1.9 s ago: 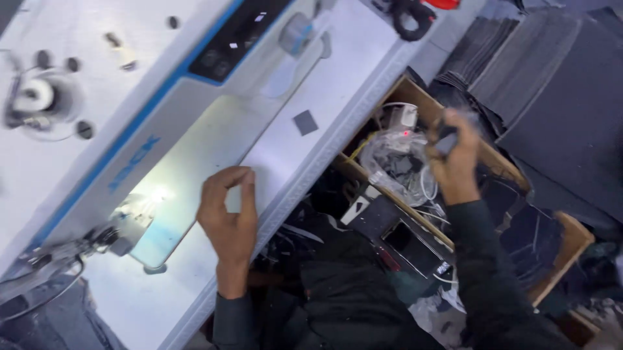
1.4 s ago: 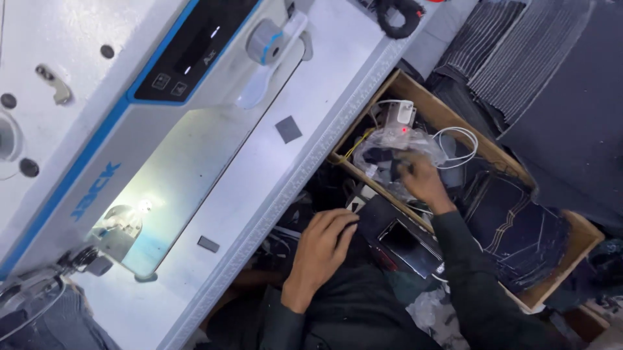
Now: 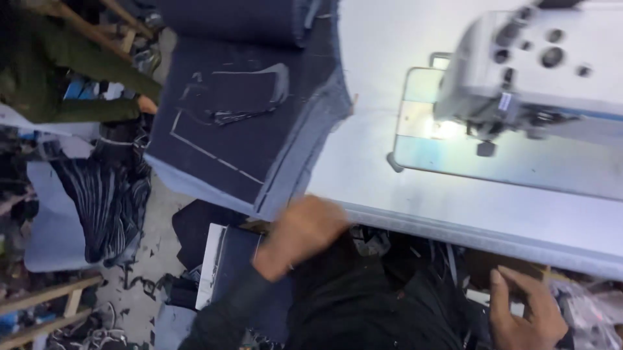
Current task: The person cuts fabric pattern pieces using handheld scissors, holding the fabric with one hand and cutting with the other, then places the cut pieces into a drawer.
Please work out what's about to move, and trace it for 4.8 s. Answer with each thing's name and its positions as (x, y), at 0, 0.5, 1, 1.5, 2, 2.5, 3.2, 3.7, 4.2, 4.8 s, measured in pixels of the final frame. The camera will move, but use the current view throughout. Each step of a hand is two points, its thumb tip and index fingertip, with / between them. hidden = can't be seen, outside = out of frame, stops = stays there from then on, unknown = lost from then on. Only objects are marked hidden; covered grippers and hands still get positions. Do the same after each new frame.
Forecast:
dark denim piece with curved corner: (243, 92) (243, 92) (243, 92) (243, 92) (221, 95) (198, 89) (223, 88) (259, 92) (458, 247) (449, 303)
left hand: (335, 215)/(331, 212) (272, 112)/(266, 96) (268, 110)/(268, 99) (264, 114)/(263, 100) (258, 114)/(256, 105) (249, 107)/(252, 103) (254, 103)/(259, 98) (262, 107)/(266, 92) (410, 227)/(405, 210) (432, 262)/(446, 257)
right hand: (500, 275)/(508, 275) (456, 200)/(466, 206) (456, 201)/(465, 208) (455, 203)/(465, 209) (455, 200)/(465, 207) (461, 194)/(470, 203) (459, 199)/(469, 208) (460, 204)/(469, 208) (428, 242)/(451, 212) (434, 284)/(413, 271)

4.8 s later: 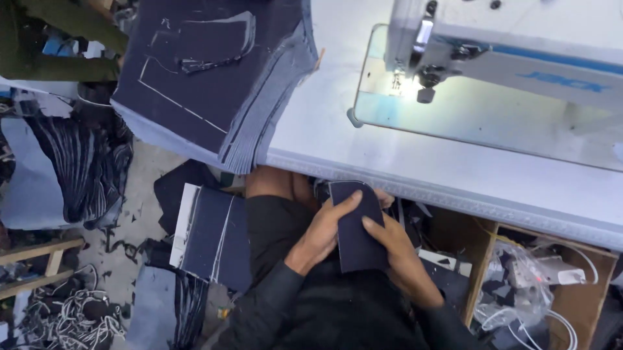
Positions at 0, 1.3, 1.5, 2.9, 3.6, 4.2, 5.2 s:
red scissors with black wrapped handles: hidden hidden hidden outside (426, 242) (430, 238) (429, 234)
dark denim piece with curved corner: (358, 226) (363, 183) (385, 187) (444, 182) (449, 160) (454, 170) (456, 184)
left hand: (359, 198)/(378, 195) (364, 202)/(378, 203) (370, 187)/(385, 194) (419, 198)/(426, 191) (434, 191)/(438, 173) (444, 188)/(448, 167) (445, 183)/(449, 171)
right hand: (371, 223)/(355, 215) (355, 158)/(368, 154) (388, 148)/(395, 144) outside (409, 280)/(406, 283) (400, 268)/(406, 269) (403, 260)/(411, 269)

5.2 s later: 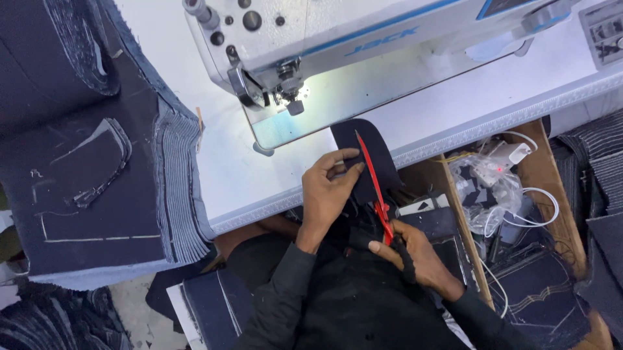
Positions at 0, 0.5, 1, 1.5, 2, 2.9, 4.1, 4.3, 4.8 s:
red scissors with black wrapped handles: (381, 207) (382, 201) (378, 198) (371, 178) (370, 145) (448, 165) (460, 144) (458, 144) (452, 144)
dark denim piece with curved corner: (369, 158) (381, 160) (383, 169) (387, 169) (395, 131) (396, 82) stops
straight dark denim strip: hidden hidden hidden hidden hidden (423, 112) (432, 86) (430, 93) (431, 104)
left hand: (358, 165)/(356, 152) (366, 170)/(359, 142) (366, 174)/(356, 139) (364, 175)/(353, 138) (366, 142)/(353, 103) (435, 109)/(427, 89) (433, 81)/(427, 90) (437, 95)/(427, 97) (432, 107)/(432, 112)
right hand: (371, 244)/(384, 245) (369, 242)/(384, 239) (363, 233)/(382, 233) (362, 225)/(372, 223) (364, 190)/(372, 190) (452, 200)/(458, 215) (460, 171)/(465, 193) (458, 174)/(465, 196) (451, 177)/(456, 190)

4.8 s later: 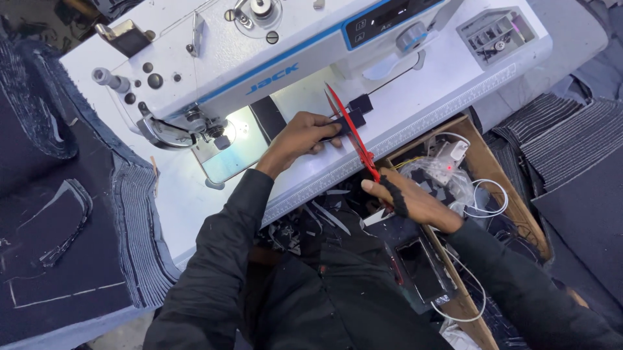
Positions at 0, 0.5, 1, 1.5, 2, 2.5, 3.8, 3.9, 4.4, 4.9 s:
red scissors with black wrapped handles: (365, 156) (365, 153) (363, 151) (362, 152) (365, 151) (365, 156) (358, 152) (359, 154) (341, 129) (331, 110)
dark denim piece with curved corner: (268, 118) (268, 118) (268, 118) (268, 118) (268, 118) (268, 118) (268, 118) (268, 118) (257, 120) (248, 180)
straight dark denim strip: (339, 125) (338, 121) (332, 113) (338, 120) (334, 116) (337, 111) (342, 118) (339, 119) (353, 98) (353, 98)
left hand: (338, 127)/(344, 131) (338, 122)/(342, 128) (331, 121)/(333, 124) (336, 123)/(341, 128) (331, 118)/(336, 125) (328, 112)/(331, 118) (337, 120)/(340, 126) (335, 123)/(338, 128) (276, 156)/(265, 134) (286, 227)/(273, 199)
right hand: (366, 183)/(381, 196) (364, 194)/(376, 194) (365, 175)/(379, 194) (362, 177)/(375, 192) (361, 190)/(373, 192) (363, 180)/(377, 197) (353, 193)/(368, 195) (354, 192)/(367, 195) (340, 165)/(355, 156) (308, 207)/(304, 209)

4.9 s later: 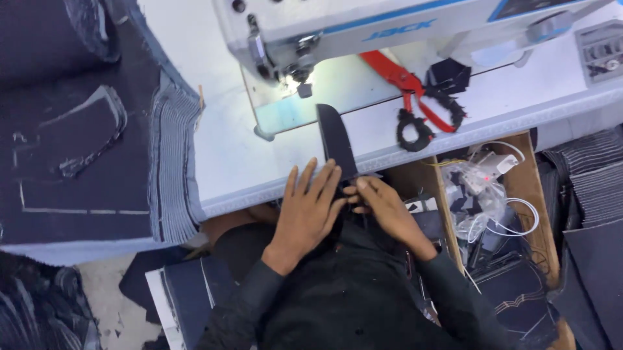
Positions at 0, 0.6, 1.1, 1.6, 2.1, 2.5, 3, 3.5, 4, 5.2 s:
red scissors with black wrapped handles: (411, 87) (411, 87) (411, 87) (411, 87) (404, 89) (387, 199) (374, 219) (371, 217) (368, 217) (360, 208)
dark denim piece with curved corner: (337, 143) (322, 185) (323, 195) (327, 169) (317, 168) (332, 162) (340, 160) (344, 165) (346, 167) (353, 197)
left hand: (341, 201)/(336, 169) (321, 186)/(340, 180) (314, 170)/(335, 163) (327, 189)/(314, 178) (318, 192)/(319, 182) (343, 188)/(338, 171) (351, 186)/(347, 165) (355, 191)/(350, 169) (348, 180)/(344, 156) (356, 210)/(348, 180)
right hand: (362, 185)/(353, 185) (337, 215)/(330, 213) (339, 218)/(336, 222) (345, 195)/(353, 195) (398, 129)/(412, 112) (374, 235)/(379, 240) (362, 258)/(371, 232) (355, 254)/(378, 245) (357, 251)/(379, 247) (361, 242)/(379, 240)

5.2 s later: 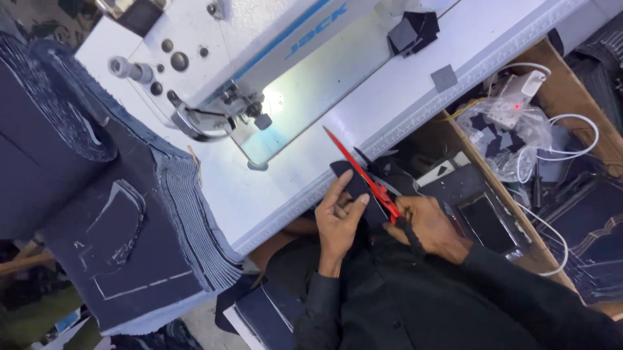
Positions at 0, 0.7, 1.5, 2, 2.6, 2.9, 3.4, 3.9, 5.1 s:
red scissors with black wrapped handles: (379, 192) (387, 192) (413, 169) (415, 182) (429, 141) (424, 122) (421, 108) (424, 114) (421, 123)
dark denim piece with curved corner: (355, 190) (338, 190) (305, 195) (331, 148) (388, 96) (390, 84) (365, 74) stops
left hand: (366, 199)/(350, 172) (347, 196)/(353, 178) (312, 198)/(306, 176) (334, 143)/(326, 134) (377, 101)/(383, 96) (383, 88)/(390, 88) (372, 68)/(377, 66) (361, 84)/(363, 79) (363, 69)/(361, 63)
right hand: (384, 227)/(403, 220) (394, 231)/(401, 206) (421, 209)/(454, 212) (431, 213)/(431, 209) (436, 176)/(450, 178) (429, 157)/(442, 158) (424, 155)/(444, 156) (428, 147)/(446, 160) (422, 156)/(441, 164)

